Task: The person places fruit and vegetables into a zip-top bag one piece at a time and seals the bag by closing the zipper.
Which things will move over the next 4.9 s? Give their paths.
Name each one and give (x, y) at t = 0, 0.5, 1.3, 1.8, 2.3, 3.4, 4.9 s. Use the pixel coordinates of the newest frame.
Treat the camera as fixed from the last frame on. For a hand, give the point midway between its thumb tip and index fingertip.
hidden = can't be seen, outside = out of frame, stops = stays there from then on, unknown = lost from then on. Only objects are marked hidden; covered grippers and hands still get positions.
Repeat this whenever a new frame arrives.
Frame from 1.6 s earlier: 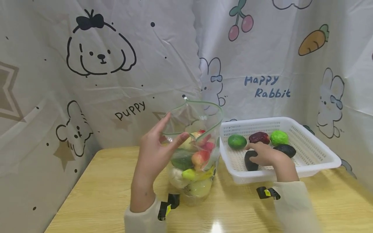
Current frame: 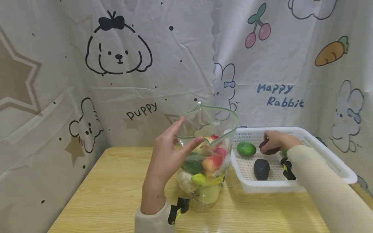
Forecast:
dark red wrinkled fruit: (269, 147) (262, 122) (230, 101) (214, 116) (212, 118) (202, 150) (202, 150)
right hand: (256, 146) (251, 122) (222, 102) (204, 117) (202, 119) (228, 113) (275, 149)

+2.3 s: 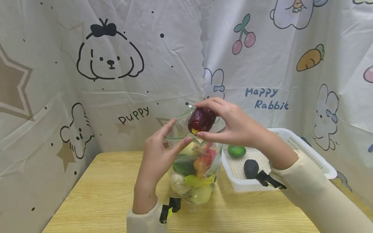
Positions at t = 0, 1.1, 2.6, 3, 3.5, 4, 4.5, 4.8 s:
dark red wrinkled fruit: (202, 120) (193, 151) stops
small bright green cabbage: (275, 150) (275, 150) (275, 150) (272, 150) (270, 156) (269, 158) (270, 155) (267, 144)
right hand: (192, 122) (216, 115) (264, 150) (263, 151) (260, 156) (259, 158) (260, 154) (258, 143)

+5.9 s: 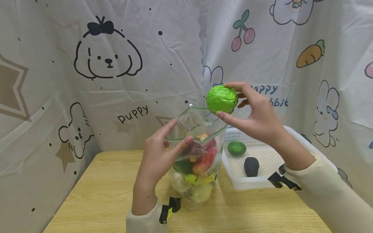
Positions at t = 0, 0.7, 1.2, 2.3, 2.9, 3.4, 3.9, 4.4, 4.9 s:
small bright green cabbage: (222, 100) (212, 115) (212, 116) (212, 150) stops
right hand: (217, 102) (206, 115) (207, 116) (211, 117) (241, 122) (240, 148) (239, 163) stops

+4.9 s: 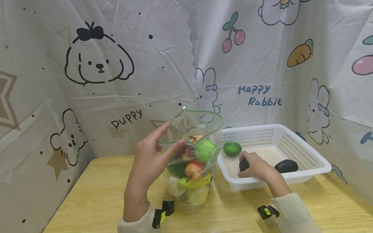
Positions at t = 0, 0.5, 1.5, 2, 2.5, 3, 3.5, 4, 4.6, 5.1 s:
dark avocado: (245, 166) (245, 162) (239, 138) (234, 116) (222, 120) (216, 124) (214, 124) (213, 123) (213, 122) (182, 162)
right hand: (233, 167) (233, 162) (227, 136) (225, 117) (214, 122) (208, 125) stops

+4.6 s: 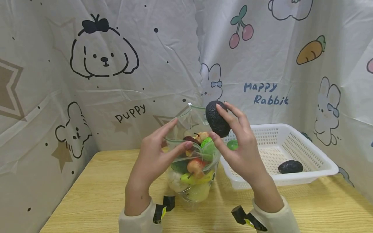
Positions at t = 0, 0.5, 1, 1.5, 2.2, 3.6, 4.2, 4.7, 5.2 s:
dark avocado: (217, 118) (185, 159) stops
dark avocado: (291, 167) (291, 167) (291, 167) (291, 167) (291, 167) (291, 167) (285, 166) (268, 169) (264, 172)
left hand: (180, 131) (180, 131) (179, 131) (174, 124) (175, 125) stops
right hand: (210, 122) (210, 122) (208, 126) (206, 134) (247, 127) (268, 159) (270, 157) (254, 161) (248, 169)

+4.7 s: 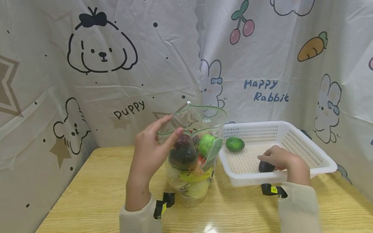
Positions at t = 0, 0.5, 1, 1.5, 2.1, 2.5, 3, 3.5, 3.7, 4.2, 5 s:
dark avocado: (268, 166) (264, 169) (262, 164) (261, 162) (259, 154) (261, 147) (257, 127) (245, 110) (232, 111) (216, 118) (217, 119)
right hand: (253, 158) (247, 166) (249, 168) (247, 162) (246, 155) (245, 146) (246, 124) (235, 113) (223, 116) (212, 121) (210, 120)

